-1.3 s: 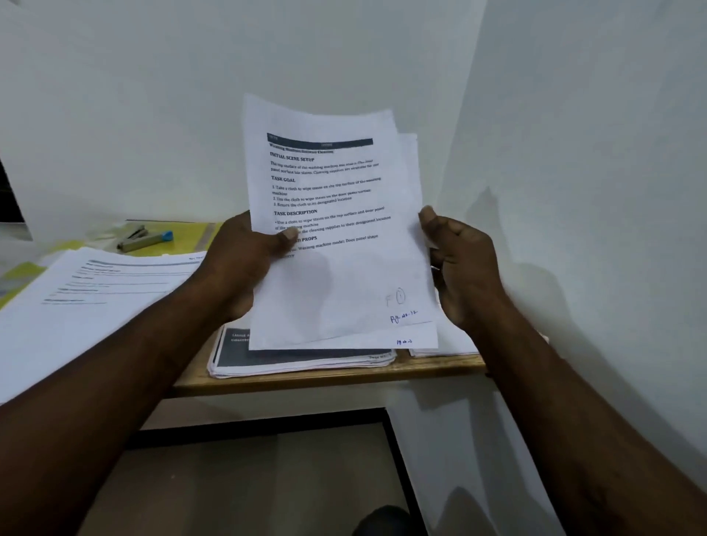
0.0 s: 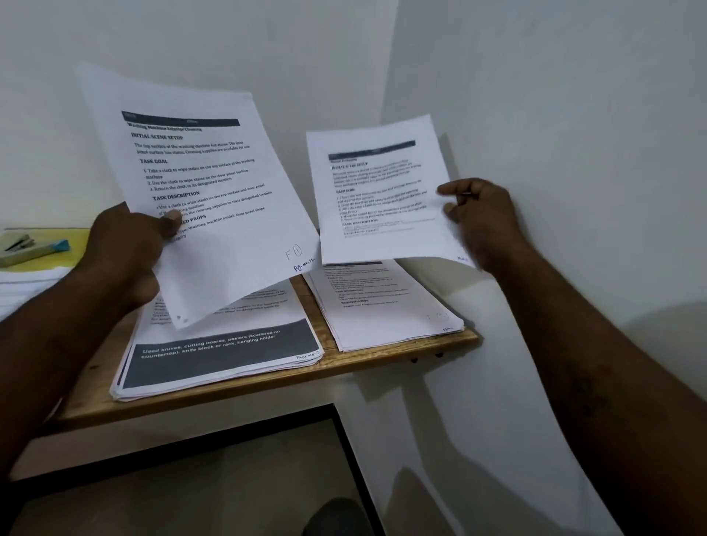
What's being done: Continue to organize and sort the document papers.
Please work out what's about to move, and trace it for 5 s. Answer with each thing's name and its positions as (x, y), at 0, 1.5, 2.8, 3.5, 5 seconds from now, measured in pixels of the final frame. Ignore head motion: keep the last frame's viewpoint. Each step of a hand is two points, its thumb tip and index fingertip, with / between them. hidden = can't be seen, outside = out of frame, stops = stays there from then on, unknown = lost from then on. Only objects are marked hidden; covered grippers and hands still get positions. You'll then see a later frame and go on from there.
printed sheet marked F1: (204, 193) (234, 227) (347, 226) (378, 271) (369, 302)
printed sheet with dark header: (381, 197) (365, 297) (394, 331) (394, 331) hidden
left hand: (187, 209)/(176, 195) (202, 240)/(199, 221) (300, 247)/(308, 233) (295, 272)/(297, 260) (347, 308)/(322, 290)
right hand: (449, 213)/(441, 193) (359, 298)/(371, 282) (401, 237)/(400, 232) (429, 264)/(429, 258) (399, 293)/(421, 281)

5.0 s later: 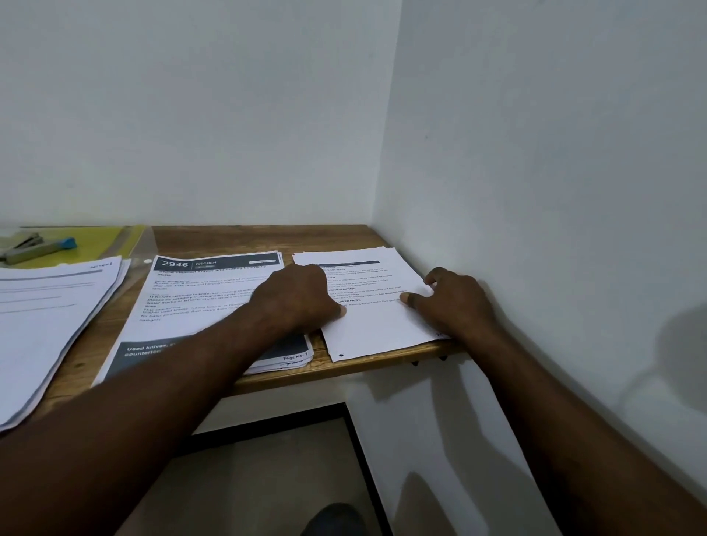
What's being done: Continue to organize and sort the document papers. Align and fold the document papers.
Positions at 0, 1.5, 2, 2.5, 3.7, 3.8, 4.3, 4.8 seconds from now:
printed sheet marked F1: (370, 301) (388, 289) (393, 291) hidden hidden hidden hidden hidden
stack of white printed documents: (373, 309) (381, 312) (401, 308) (425, 283) (430, 128) (436, 110) (445, 102) (428, 99)
left hand: (345, 307)/(320, 287) (357, 269)/(344, 265) (369, 256)/(351, 253) (358, 265)/(356, 259) (367, 215)/(366, 217) (368, 205)/(368, 205) (364, 186)/(361, 191) (359, 148)/(358, 154)
right hand: (403, 292)/(427, 278) (407, 298)/(426, 294) (409, 296)/(428, 294) (410, 296)/(429, 292) (424, 232)/(424, 226) (427, 219)/(429, 207) (429, 212)/(427, 205) (438, 167)/(434, 162)

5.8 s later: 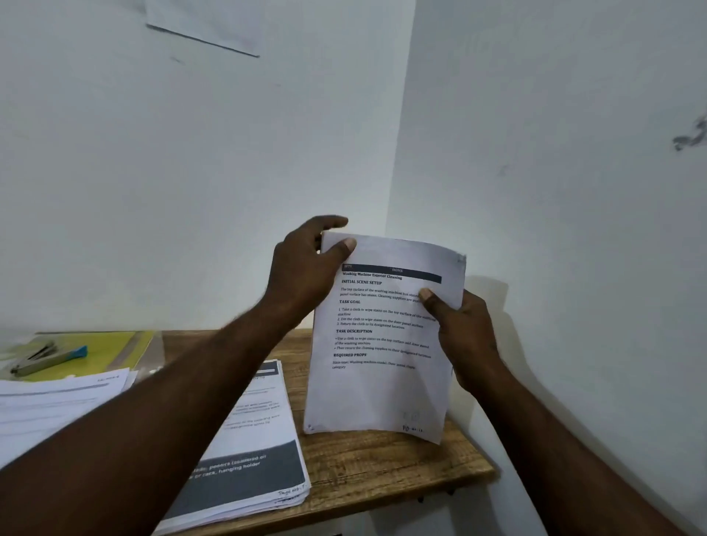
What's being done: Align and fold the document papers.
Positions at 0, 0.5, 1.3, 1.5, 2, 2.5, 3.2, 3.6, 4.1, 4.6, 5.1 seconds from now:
stack of white printed documents: (383, 335) (388, 336) (388, 334) (387, 336) (384, 334) (386, 336) (385, 335) (372, 337) (289, 437) (261, 451) (267, 455)
left hand: (347, 239)/(344, 222) (336, 237)/(344, 224) (338, 235)/(342, 224) (335, 235)/(340, 224) (335, 235)/(342, 219) (337, 238)/(343, 228) (330, 232)/(332, 216) (286, 213)/(288, 199) (207, 328)/(211, 319) (180, 348)/(187, 353) (186, 374)/(177, 376)
right hand: (424, 288)/(423, 289) (461, 260)/(472, 235) (465, 256)/(463, 243) (464, 256)/(462, 242) (465, 256)/(459, 243) (465, 258)/(458, 245) (467, 256)/(465, 244) (436, 213)/(434, 201) (332, 328)/(329, 322) (312, 345)/(311, 340) (314, 352)/(313, 346)

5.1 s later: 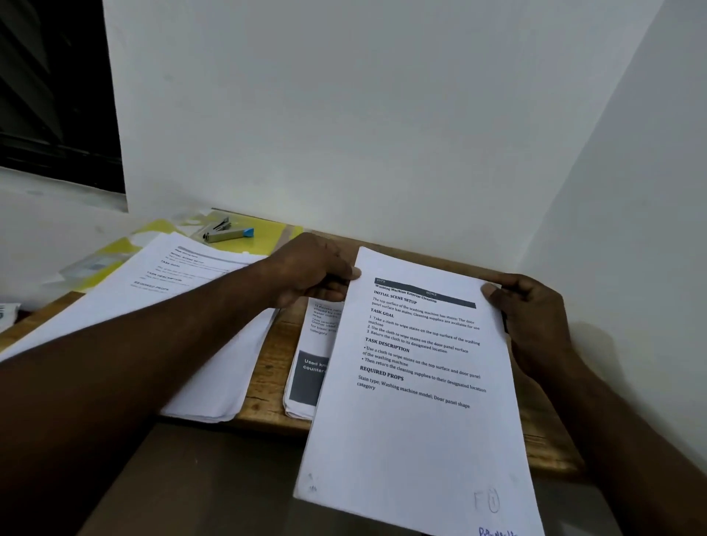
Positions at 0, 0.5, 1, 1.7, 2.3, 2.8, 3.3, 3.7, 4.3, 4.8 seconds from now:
stack of white printed documents: (425, 378) (419, 376) (418, 375) (416, 374) (416, 375) (414, 375) (411, 370) stops
right hand: (485, 288)/(486, 281) (478, 291)/(477, 284) (482, 290)/(479, 276) (482, 291)/(478, 279) (481, 292)/(479, 280) (478, 293)/(474, 284) (395, 252)/(388, 241) (368, 250)/(362, 244) (367, 257)/(348, 252) (356, 258)/(343, 240)

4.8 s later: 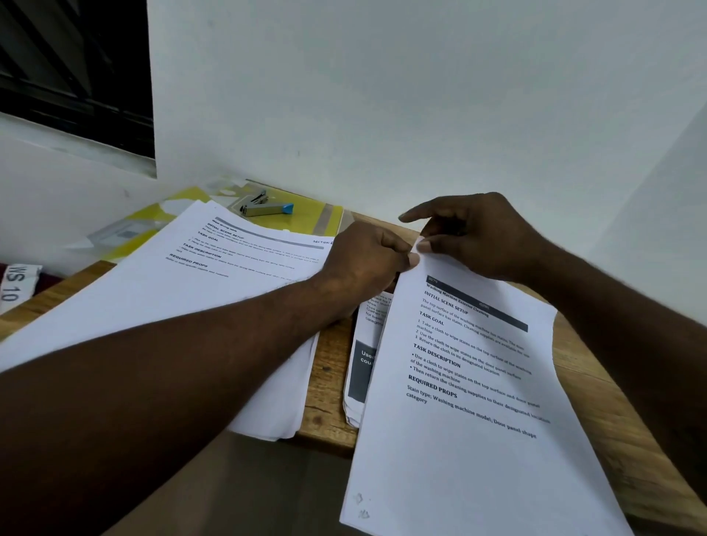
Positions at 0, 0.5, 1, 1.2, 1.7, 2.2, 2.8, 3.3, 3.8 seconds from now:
stack of white printed documents: (477, 378) (477, 379) (471, 383) (473, 382) (475, 384) (475, 384) (466, 383) (459, 388) (487, 396)
left hand: (416, 257)/(410, 259) (415, 258)/(409, 257) (412, 258)/(410, 257) (414, 257)/(412, 257) (414, 258)/(413, 256) (419, 258)/(413, 261) (409, 262)/(405, 263) (385, 277)/(417, 279) (412, 340)/(457, 342)
right hand: (422, 246)/(408, 225) (426, 242)/(420, 233) (423, 239)/(421, 237) (421, 240)/(421, 239) (419, 241)/(421, 242) (421, 247)/(422, 245) (426, 255)/(428, 253) (433, 259)/(434, 260) (448, 256)/(452, 262)

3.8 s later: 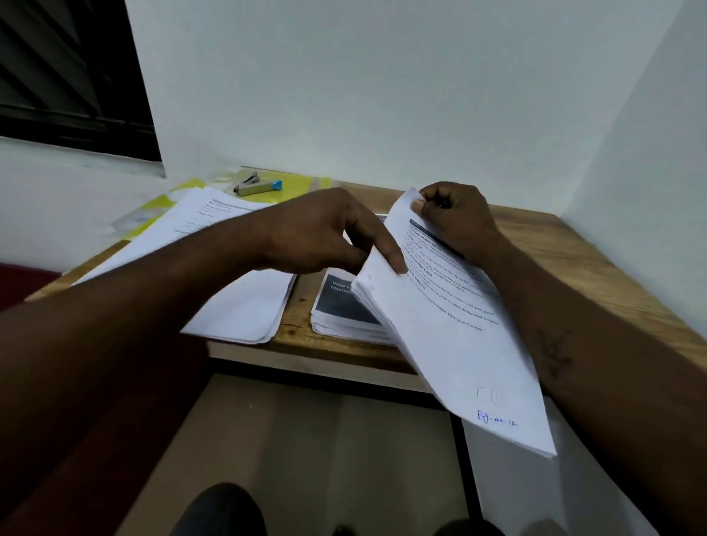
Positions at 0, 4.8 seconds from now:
stack of white printed documents: (447, 315) (459, 305)
left hand: (364, 267)/(398, 262) (409, 229)/(413, 212)
right hand: (415, 203)/(419, 208) (400, 224)/(405, 226)

